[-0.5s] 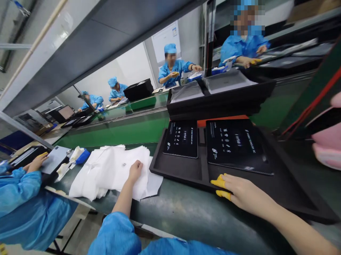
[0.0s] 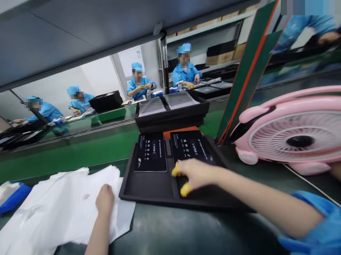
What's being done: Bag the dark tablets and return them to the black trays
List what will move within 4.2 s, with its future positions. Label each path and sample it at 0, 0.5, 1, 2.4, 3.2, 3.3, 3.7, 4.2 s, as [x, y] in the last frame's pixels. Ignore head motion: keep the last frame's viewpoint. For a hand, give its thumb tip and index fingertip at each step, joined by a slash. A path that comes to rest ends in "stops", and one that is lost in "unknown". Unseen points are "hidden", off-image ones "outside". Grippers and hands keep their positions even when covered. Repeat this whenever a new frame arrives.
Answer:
dark tablet: [192, 149] [196, 156] [199, 147] [166, 217] [147, 206] [144, 204] [178, 212] [176, 209]
translucent white bag: [91, 202] [91, 197] [90, 202] [110, 218] [145, 213] [151, 206] [174, 214] [180, 201]
left hand: [109, 187]/[110, 189] [109, 186]/[108, 187] [100, 185]/[102, 186] [148, 236]/[149, 228] outside/[242, 239] [203, 244]/[203, 213] [163, 221]/[152, 214] [165, 219]/[158, 208]
right hand: [185, 194]/[175, 177] [176, 143]/[174, 134] [185, 125]/[195, 124] [187, 227]/[186, 223] unknown

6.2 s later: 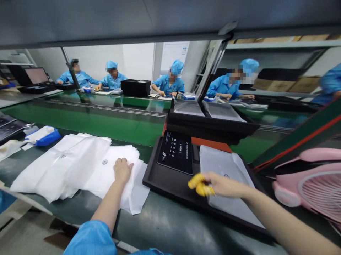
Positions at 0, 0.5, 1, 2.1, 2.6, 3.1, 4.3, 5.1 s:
dark tablet: [176, 152] [178, 154] [184, 148] [206, 226] [250, 220] [210, 222] [162, 199] [171, 196]
translucent white bag: [111, 170] [115, 166] [115, 167] [152, 219] [141, 221] [137, 230] [184, 212] [180, 205]
left hand: [130, 162]/[125, 161] [122, 160]/[124, 162] [124, 157]/[126, 161] [148, 181]/[151, 178] [163, 217]/[165, 219] [158, 196]/[158, 193] [244, 244]/[233, 227] [176, 196]/[161, 186]
right hand: [198, 194]/[189, 190] [176, 133]/[177, 133] [179, 131]/[184, 125] outside outside/[309, 244] outside/[248, 239] [212, 213]/[209, 217] [270, 196]/[260, 184]

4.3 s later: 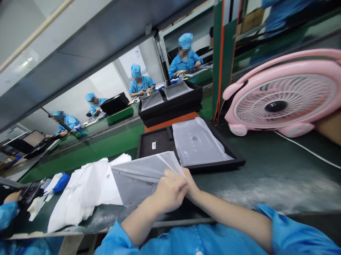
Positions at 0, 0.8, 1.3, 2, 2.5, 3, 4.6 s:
dark tablet: [145, 181] [150, 176] [151, 174] [151, 143] [157, 151] stops
translucent white bag: [148, 179] [150, 177] [151, 172] [150, 141] [157, 150] stops
left hand: [183, 178]/[181, 173] [139, 172]/[136, 172] [139, 171]/[137, 169] [143, 137]/[141, 138] [135, 162]/[130, 158] [128, 178]/[121, 174] [95, 193]/[84, 196]
right hand: [167, 171]/[173, 175] [188, 142]/[183, 137] [181, 135]/[176, 123] [200, 195]/[192, 195] [205, 188]/[195, 184] [197, 189]/[190, 183] [184, 189]/[186, 186]

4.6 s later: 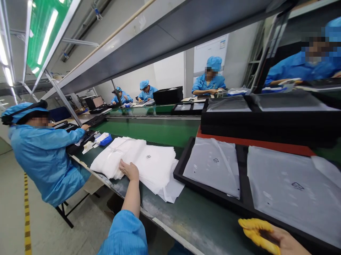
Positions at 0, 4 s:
dark tablet: [296, 191] outside
dark tablet: [214, 165] outside
translucent white bag: [297, 190] outside
translucent white bag: [214, 164] outside
black two-slot tray: [250, 184] outside
stack of black trays: [272, 119] outside
left hand: [130, 163]/[121, 159] [301, 118]/[291, 118]

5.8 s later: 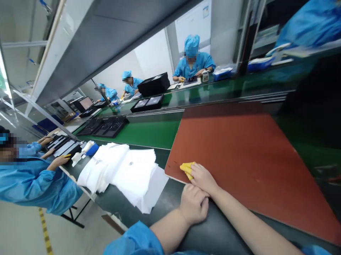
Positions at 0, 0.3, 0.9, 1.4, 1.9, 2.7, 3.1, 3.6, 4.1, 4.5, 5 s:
stack of white bags: [137, 176] [137, 176] [137, 176] [137, 176] [137, 176] [136, 172] [137, 180] [141, 187] [138, 191] [134, 188] [134, 188]
left hand: [208, 199]/[212, 195] [180, 191]/[179, 182] [153, 180]/[145, 170] [151, 175]/[145, 168] [150, 175]/[146, 169] [142, 172]/[143, 173] [147, 187]/[149, 189] [134, 171]/[137, 170] unknown
right hand: [190, 169]/[182, 165] [197, 198]/[189, 188] [156, 204]/[154, 188] [156, 200]/[154, 186] [156, 195]/[155, 183] [156, 196]/[154, 185] [159, 190]/[155, 184] [158, 195]/[153, 185] [159, 193]/[152, 184] [159, 183]/[151, 178] [152, 186]/[149, 178]

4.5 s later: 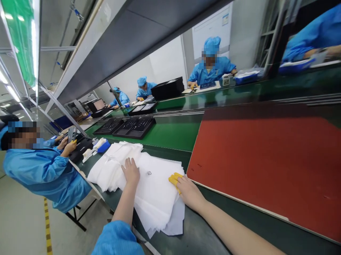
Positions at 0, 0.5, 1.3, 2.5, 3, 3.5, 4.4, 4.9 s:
black two-slot tray: [134, 127] [134, 127] [134, 127] [247, 154] [274, 168] [287, 179] [293, 180] [293, 180]
translucent white bag: [153, 186] [153, 186] [153, 186] [153, 186] [153, 186] [149, 180] [199, 224] [203, 208]
left hand: [138, 168]/[135, 161] [153, 190]/[149, 173] [161, 154]/[157, 144] outside/[338, 197] [188, 176]/[184, 165] [170, 179]/[166, 176] [235, 238]/[233, 234] [244, 239]/[244, 238]
right hand: [180, 188]/[169, 182] [173, 190]/[168, 180] [217, 203]/[208, 195] unknown

